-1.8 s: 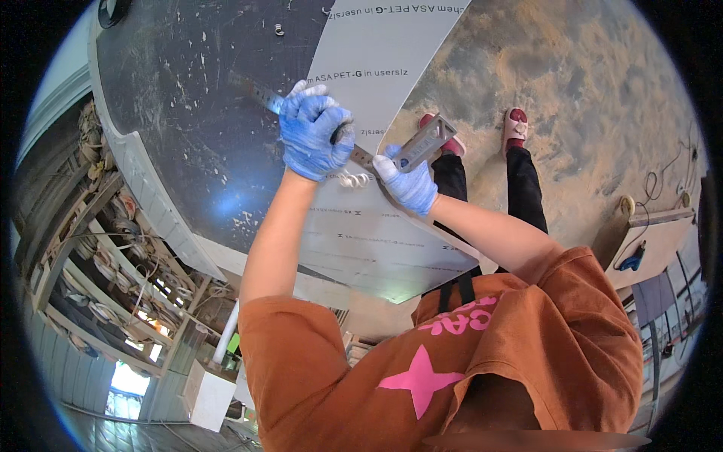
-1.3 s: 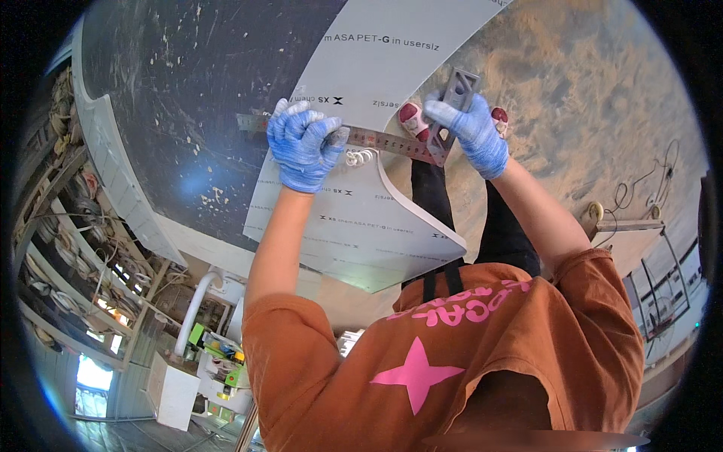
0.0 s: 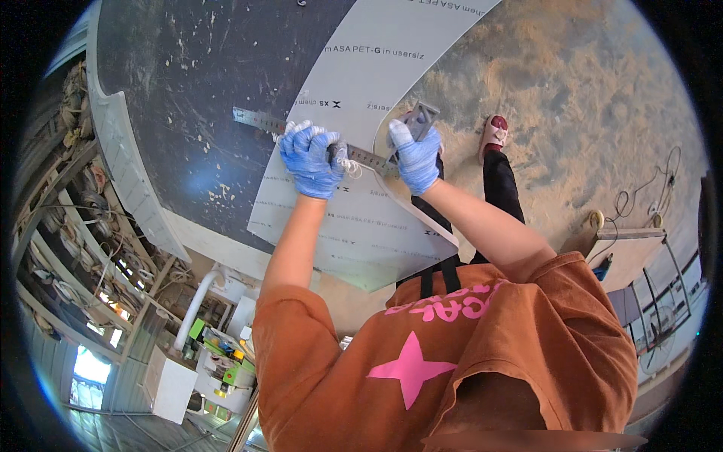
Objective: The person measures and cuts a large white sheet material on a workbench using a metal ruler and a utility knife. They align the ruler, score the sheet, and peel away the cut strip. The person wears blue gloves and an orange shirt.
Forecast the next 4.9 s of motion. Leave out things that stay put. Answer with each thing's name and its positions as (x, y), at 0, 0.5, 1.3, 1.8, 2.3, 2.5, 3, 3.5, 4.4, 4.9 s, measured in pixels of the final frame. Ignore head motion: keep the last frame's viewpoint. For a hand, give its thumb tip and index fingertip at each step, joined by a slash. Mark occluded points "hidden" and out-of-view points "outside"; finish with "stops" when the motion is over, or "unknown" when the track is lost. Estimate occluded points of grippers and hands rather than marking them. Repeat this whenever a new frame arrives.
metal try square ruler: (367, 158) (366, 176) (383, 168) (388, 166) (377, 181) (383, 165) (387, 149) (376, 164) (399, 184) (413, 200)
curly white edge shaving: (352, 167) (352, 167) (352, 167) (352, 167) (347, 259) (323, 272) (273, 151) (270, 155) hidden hidden
left hand: (343, 143)/(334, 138) (348, 155)/(340, 153) (338, 169)/(328, 162) (364, 186)/(341, 155) (381, 228)/(377, 219) (328, 247)/(344, 235) (328, 152)/(317, 143) (326, 150)/(315, 151) (363, 183)/(354, 183) (378, 197)/(373, 194)
right hand: (392, 121)/(394, 121) (389, 152)/(394, 156) (395, 133)/(403, 133) (410, 133)/(414, 133) (392, 147)/(401, 137) (423, 132)/(429, 126) (414, 113)/(422, 108) (406, 132)/(410, 130) (426, 153)/(432, 150) (444, 170)/(449, 168)

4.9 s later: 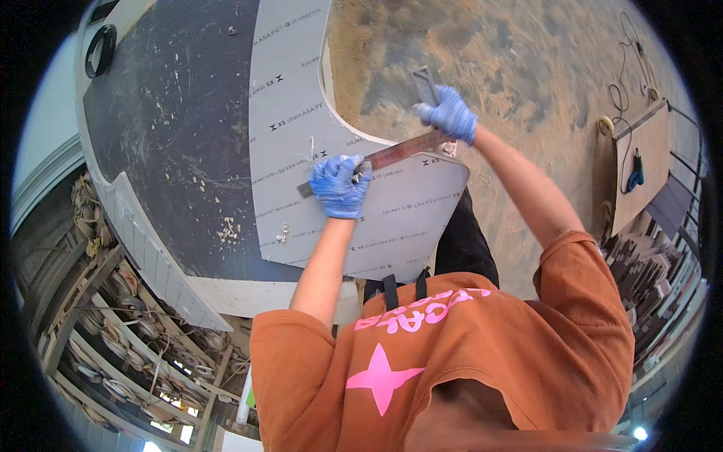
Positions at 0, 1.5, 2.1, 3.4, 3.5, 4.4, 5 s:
metal try square ruler: (401, 150) (468, 102) (457, 111) (426, 159) (431, 157) (461, 164) (448, 175)
left hand: (368, 165)/(360, 161) (382, 187)/(359, 170) (371, 180)/(368, 174) (375, 169)/(371, 166) (378, 165)/(373, 161) (443, 144)/(443, 137) (430, 184)/(432, 170)
right hand: (413, 106)/(420, 107) (519, 97)/(516, 105) (511, 113)/(507, 121) (442, 121)/(443, 114) (449, 120)/(449, 114) (486, 148)/(486, 150) (486, 172)/(484, 174)

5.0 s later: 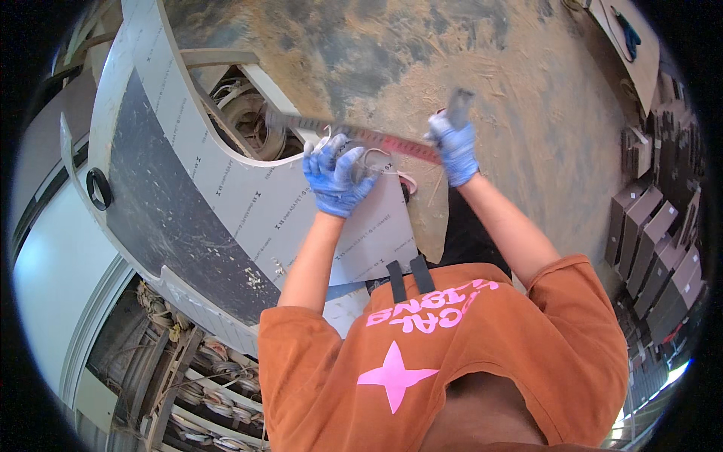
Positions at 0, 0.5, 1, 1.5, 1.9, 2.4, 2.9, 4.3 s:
metal try square ruler: (393, 144) (397, 108) (400, 127) (387, 131) (382, 135) (372, 146) (367, 153) (378, 176)
long thin white trim strip: (382, 160) (388, 149) (374, 202) (334, 162) (372, 144) (368, 147) (369, 157) (367, 186)
left hand: (373, 164)/(359, 151) (385, 169)/(371, 146) (384, 197)/(378, 196) (339, 138)/(336, 123) (341, 132)/(340, 123) (337, 143)/(337, 132) (342, 150)/(342, 136) (359, 172)/(359, 163)
right hand: (430, 117)/(432, 120) (451, 85)/(451, 87) (445, 96)/(444, 99) (397, 96)/(404, 99) (400, 102)/(406, 107) (392, 116)/(397, 119) (390, 125)/(394, 130) (401, 153)/(403, 160)

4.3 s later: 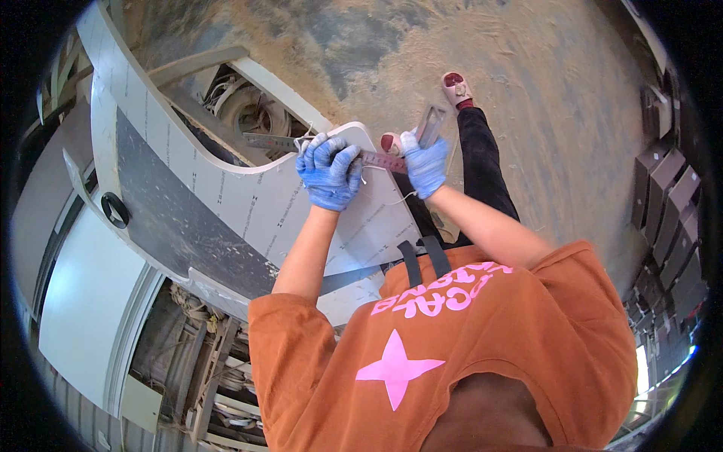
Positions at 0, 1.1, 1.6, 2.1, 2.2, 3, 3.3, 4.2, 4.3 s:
metal try square ruler: (378, 160) (425, 120) (392, 159) (388, 161) (388, 162) (391, 182) (391, 189) (387, 208) (389, 209)
long thin white trim strip: (361, 179) (372, 162) (392, 203) (364, 170) (364, 170) (370, 187) (373, 195) (375, 230) (376, 231)
left hand: (357, 159)/(355, 151) (366, 163)/(352, 160) (383, 193)/(374, 188) (362, 174)/(354, 153) (363, 174)/(354, 152) (371, 189)/(370, 174) (371, 194)/(371, 182) (372, 210)/(372, 202) (374, 213)/(374, 205)
right hand: (400, 133)/(404, 139) (485, 115)/(486, 118) (436, 129)/(439, 130) (416, 135)/(419, 138) (418, 136)/(420, 140) (412, 159)/(413, 162) (410, 163)/(412, 168) (404, 190)/(408, 192) (405, 190)/(409, 192)

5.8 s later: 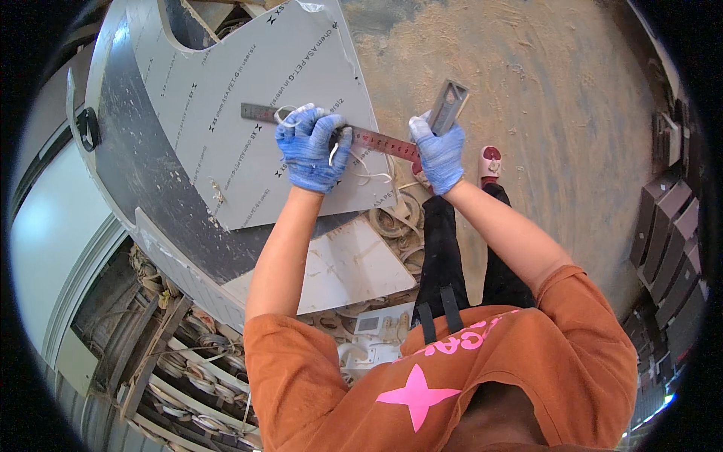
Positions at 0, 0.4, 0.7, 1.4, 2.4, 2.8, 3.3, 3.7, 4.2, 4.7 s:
metal try square ruler: (378, 142) (379, 135) (371, 145) (377, 162) (386, 185) (388, 189) (376, 210) (399, 225) (338, 272) (326, 294)
long thin white trim strip: (348, 153) (349, 152) (346, 157) (339, 173) (348, 197) (346, 197) (343, 200) (329, 193) (247, 267) hidden
left hand: (345, 131)/(340, 122) (342, 128)/(339, 117) (341, 130)/(339, 123) (352, 154)/(353, 145) (366, 176)/(369, 169) (364, 182)/(371, 174) (362, 184)/(370, 179) (350, 173)/(355, 168) (219, 270)/(224, 265) (305, 237)/(284, 231)
right hand: (414, 114)/(417, 119) (408, 105)/(413, 110) (403, 121)/(406, 125) (406, 140)/(411, 145) (413, 165)/(416, 169) (414, 170)/(416, 176) (401, 182)/(405, 189) (434, 214)/(437, 219) (354, 248)/(365, 241) (396, 272)/(398, 256)

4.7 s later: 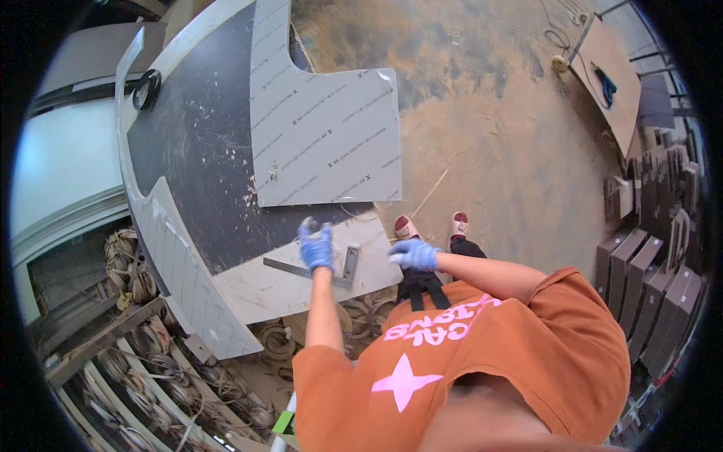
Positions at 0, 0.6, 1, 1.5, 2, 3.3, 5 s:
printed protective film on white sheet: (311, 124) (311, 124) (311, 124) (311, 124) (311, 124) (322, 135) (325, 144)
left hand: (326, 224)/(309, 218) (422, 195)/(416, 200) (471, 158)/(485, 159) (402, 203)/(396, 189) (400, 137)/(411, 121) (401, 123)/(384, 125) (382, 160)/(376, 164)
right hand: (390, 260)/(390, 255) (525, 209)/(520, 205) (502, 188)/(495, 176) (474, 148)/(467, 136) (445, 139)/(438, 129) (388, 83)/(379, 88) (363, 121)/(363, 115)

